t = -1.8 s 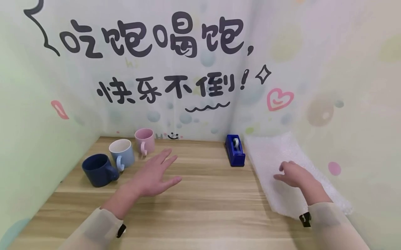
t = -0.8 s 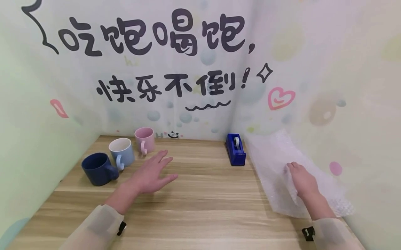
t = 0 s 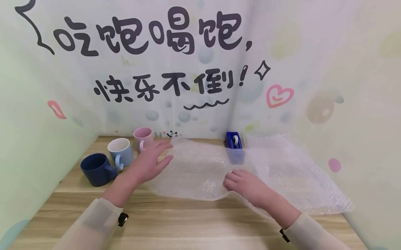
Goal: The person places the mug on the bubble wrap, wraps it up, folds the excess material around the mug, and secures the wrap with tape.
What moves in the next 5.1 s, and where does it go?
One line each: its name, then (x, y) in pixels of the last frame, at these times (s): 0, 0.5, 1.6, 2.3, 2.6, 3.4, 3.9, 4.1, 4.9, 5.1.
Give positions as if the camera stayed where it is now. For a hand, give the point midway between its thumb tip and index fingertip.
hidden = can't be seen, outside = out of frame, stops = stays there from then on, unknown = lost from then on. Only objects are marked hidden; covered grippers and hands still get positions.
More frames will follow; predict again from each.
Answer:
dark blue mug: (97, 169) (97, 169) (97, 169) (97, 169) (97, 169) (101, 172) (147, 152) (179, 159) (203, 171) (203, 171)
clear bubble wrap sheet: (210, 174) (200, 192) (199, 190) stops
left hand: (172, 152) (174, 187) (173, 187) (155, 158) (114, 147) (93, 160) (150, 143) (181, 151) (204, 160) (204, 161)

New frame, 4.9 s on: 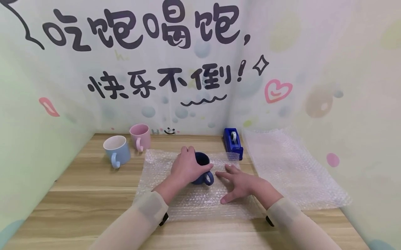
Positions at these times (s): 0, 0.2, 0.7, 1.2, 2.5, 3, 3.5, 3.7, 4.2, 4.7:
left hand: (201, 157) (202, 159) (200, 164) (200, 165) (201, 167) (198, 165) (150, 157) (154, 156) (194, 155) (192, 170)

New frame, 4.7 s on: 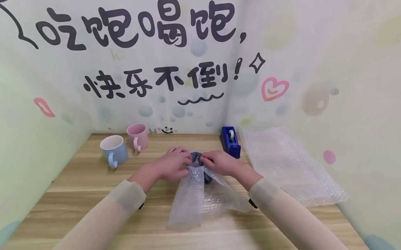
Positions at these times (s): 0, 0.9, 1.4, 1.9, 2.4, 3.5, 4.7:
clear bubble wrap sheet: (199, 189) (205, 186) (205, 182) (202, 176) (198, 172) (196, 172) (198, 176)
left hand: (189, 169) (191, 168) (190, 169) (190, 170) (188, 169) (194, 171) (189, 159)
right hand: (202, 163) (202, 157) (201, 220) (201, 198) (190, 161) (196, 167) (211, 178)

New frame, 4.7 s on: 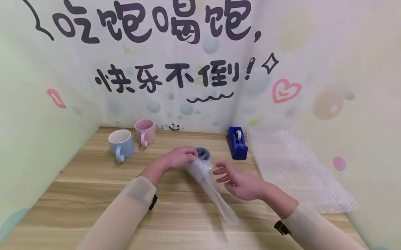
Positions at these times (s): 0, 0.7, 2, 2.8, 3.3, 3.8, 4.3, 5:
left hand: (197, 158) (198, 159) (198, 161) (201, 165) stops
right hand: (218, 178) (206, 163) (205, 163) (205, 167) (204, 166) (229, 145) (243, 145) (240, 143)

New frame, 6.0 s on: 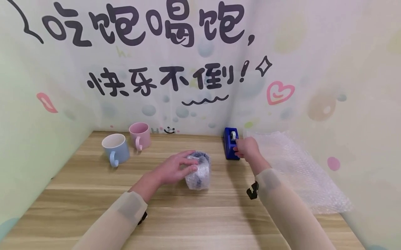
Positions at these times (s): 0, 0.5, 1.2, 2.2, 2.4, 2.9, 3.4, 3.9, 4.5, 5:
strip of clear tape: hidden hidden hidden hidden hidden hidden hidden (231, 153) (228, 159) (223, 149)
right hand: (237, 142) (236, 148) (238, 153) unknown

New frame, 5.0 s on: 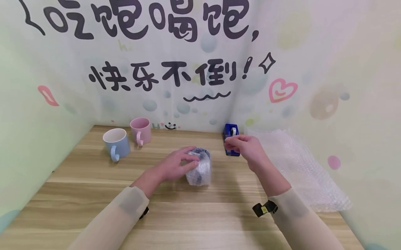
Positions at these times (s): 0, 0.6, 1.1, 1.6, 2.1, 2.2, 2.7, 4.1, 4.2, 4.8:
strip of clear tape: (224, 147) (199, 149) (199, 149) (199, 149) (197, 151) (198, 151) (196, 152) hidden hidden hidden
right hand: (225, 140) (200, 138) (199, 136) (198, 142) (199, 144) (199, 144) (196, 149) (212, 166) stops

